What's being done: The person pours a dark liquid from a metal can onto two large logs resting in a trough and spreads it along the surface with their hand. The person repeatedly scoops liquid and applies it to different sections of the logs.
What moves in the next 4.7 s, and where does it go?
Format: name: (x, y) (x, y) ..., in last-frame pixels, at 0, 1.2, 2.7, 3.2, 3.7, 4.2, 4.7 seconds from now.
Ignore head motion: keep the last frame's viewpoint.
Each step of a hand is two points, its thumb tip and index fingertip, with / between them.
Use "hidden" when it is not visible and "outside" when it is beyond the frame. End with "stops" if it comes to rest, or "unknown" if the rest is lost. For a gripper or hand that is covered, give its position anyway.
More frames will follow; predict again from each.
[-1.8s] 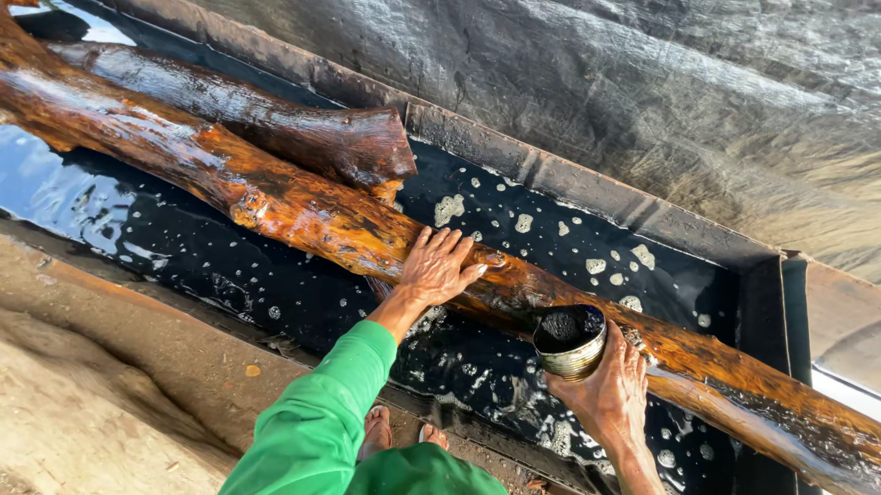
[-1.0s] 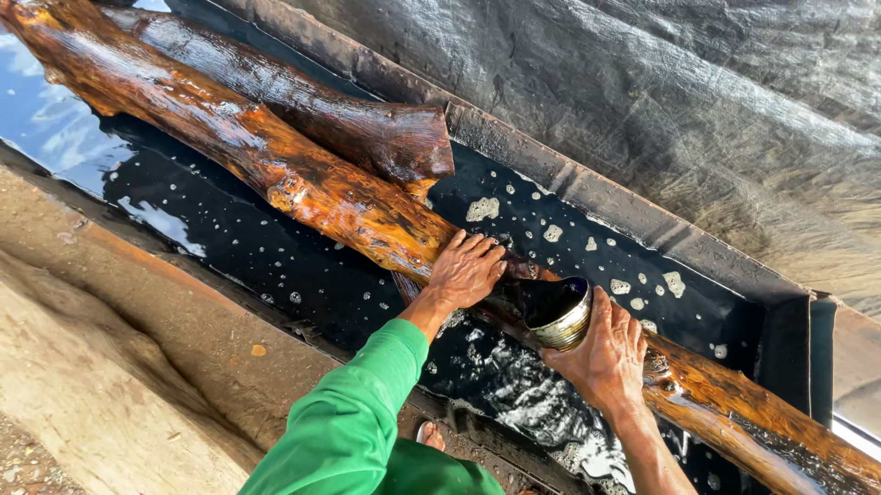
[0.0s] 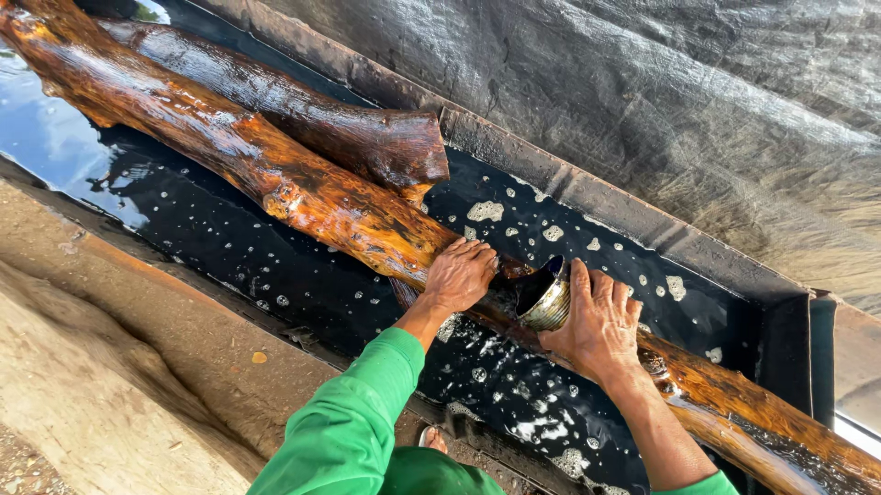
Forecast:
ribbed metal can: (546, 296) (563, 280) (527, 390) (516, 391) (544, 379) (568, 327) (563, 307)
right hand: (546, 337)/(580, 258) (568, 316)/(580, 234) (528, 431)/(555, 367) (510, 426)/(540, 358) (522, 418)/(580, 350) (550, 367)/(614, 300) (547, 349)/(603, 279)

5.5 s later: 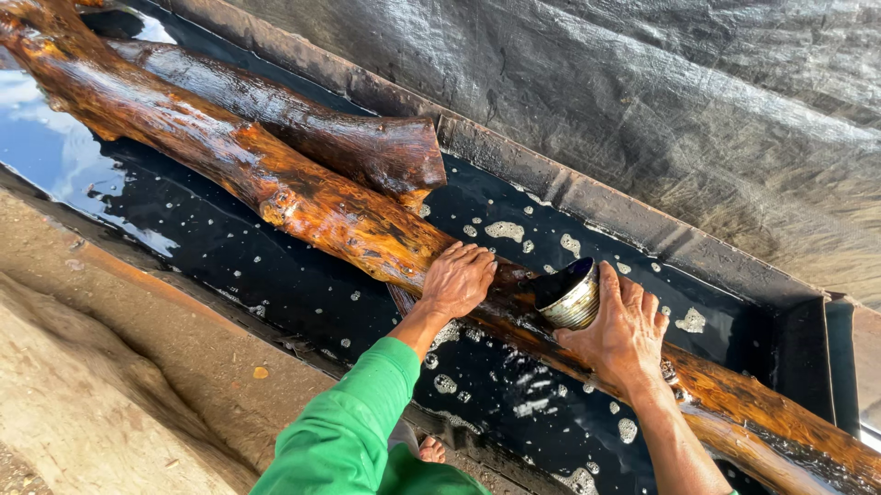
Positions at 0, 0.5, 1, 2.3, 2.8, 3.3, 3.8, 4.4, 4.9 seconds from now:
ribbed metal can: (570, 296) (576, 276) (598, 291) (719, 377) (739, 382) (578, 418) (529, 406) (513, 393) (508, 392)
left hand: (493, 267)/(489, 256) (492, 266)/(488, 256) (493, 266)/(489, 254) (493, 267)/(489, 255) (493, 267)/(490, 254) (494, 267)/(489, 254) (495, 266)/(491, 255) (494, 267)/(489, 254) (510, 276)/(505, 256)
right hand: (560, 338)/(607, 261) (566, 321)/(612, 241) (593, 340)/(635, 254) (712, 429)/(757, 340) (732, 433)/(764, 348) (573, 468)/(622, 382) (530, 447)/(558, 378) (513, 431)/(537, 364) (502, 436)/(532, 362)

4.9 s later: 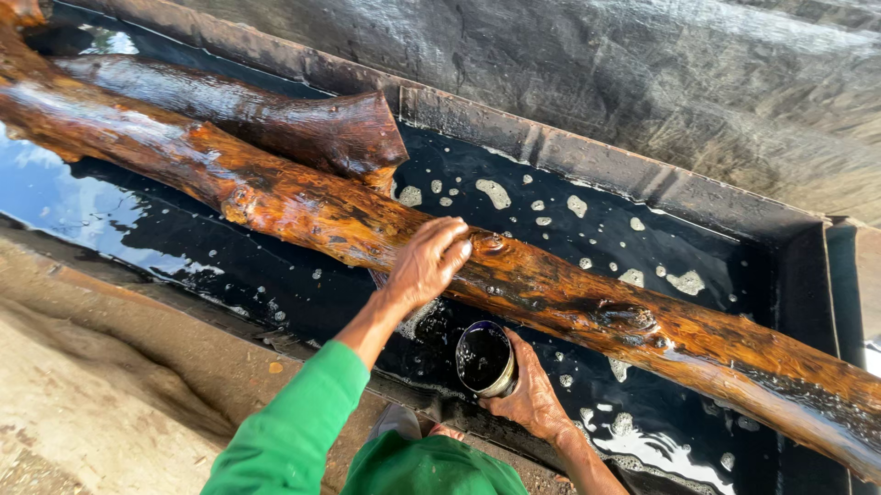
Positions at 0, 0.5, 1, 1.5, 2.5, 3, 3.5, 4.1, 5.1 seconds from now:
ribbed metal can: (486, 360) (468, 339) (449, 345) (479, 364) (354, 319) (436, 354) (482, 358) (488, 362) (355, 307)
left hand: (468, 244)/(465, 224) (469, 375)/(461, 374) (449, 348)/(434, 346) (487, 355)/(471, 353) (380, 289)/(364, 286) (433, 332)/(424, 338) (479, 329)/(473, 339) (483, 353)/(480, 358) (357, 308)/(345, 311)
right hand: (482, 404)/(508, 328) (445, 378)/(488, 316) (539, 323)/(505, 304) (536, 305)/(522, 281) (546, 309)/(524, 285) (541, 310)/(512, 297) (557, 336)/(551, 318) (560, 349)/(545, 341) (390, 257)/(404, 206)

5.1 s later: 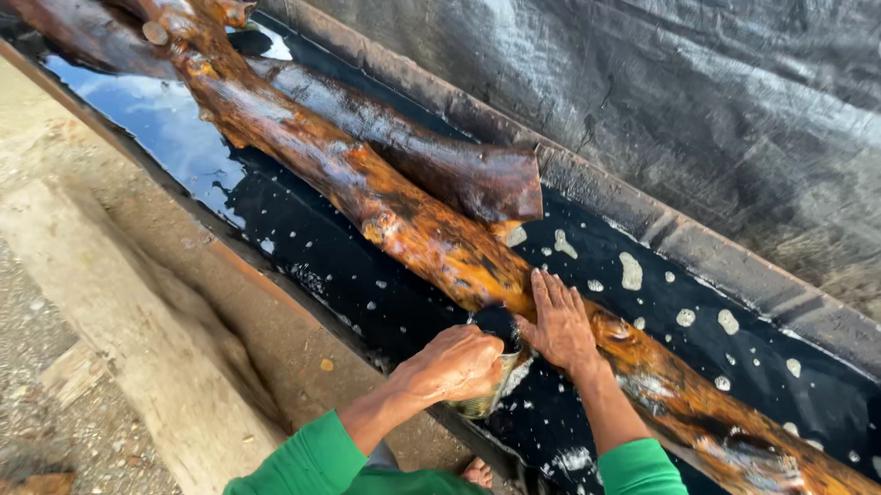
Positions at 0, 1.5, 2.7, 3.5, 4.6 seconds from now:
ribbed metal can: (489, 367) (439, 317) (448, 323) (423, 290) (500, 334)
left hand: (492, 369)/(478, 368) (462, 309)/(447, 304) (464, 320)/(453, 314) (450, 284)/(434, 274) (536, 332)/(518, 315)
right hand: (515, 317)/(540, 270) (501, 331)/(547, 271) (545, 356)/(595, 297) stops

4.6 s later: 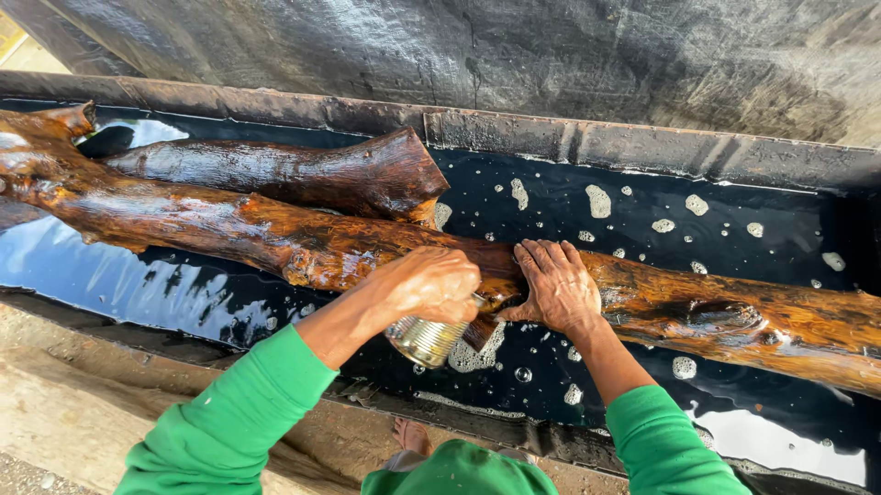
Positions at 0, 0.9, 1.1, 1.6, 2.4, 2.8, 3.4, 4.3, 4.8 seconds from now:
ribbed metal can: (432, 327) (311, 314) (321, 335) (305, 334) (323, 336) (318, 337) (277, 339) (288, 312) (222, 288)
left hand: (463, 310)/(443, 301) (314, 288)/(307, 292) (303, 320)/(295, 331) (308, 346)/(304, 345) (305, 313)/(303, 322) (300, 313)/(298, 323) (278, 337)/(285, 346) (294, 294)/(285, 298) (235, 264)/(224, 269)
right hand: (497, 322)/(520, 244) (491, 321)/(509, 246) (494, 311)/(506, 246) (516, 286)/(528, 245) (493, 287)/(504, 246) (477, 269)/(498, 238) (336, 298)/(335, 228) (345, 287)/(343, 221) (335, 294)/(341, 220)

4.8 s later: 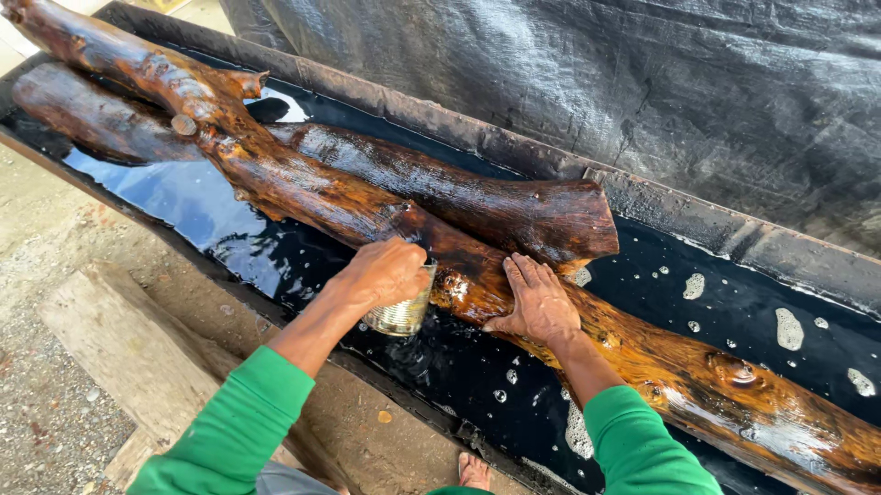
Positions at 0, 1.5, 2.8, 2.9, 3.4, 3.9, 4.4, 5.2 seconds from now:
ribbed metal can: (401, 296) (534, 211) (480, 240) (444, 256) (423, 344) (434, 352) (402, 340) (331, 251)
left hand: (421, 276)/(406, 276) (573, 196)/(556, 188) (495, 207)/(472, 210) (430, 224)/(415, 232) (407, 315)/(400, 329) (426, 321)/(419, 336) (406, 323)/(400, 326) (355, 224)/(347, 218)

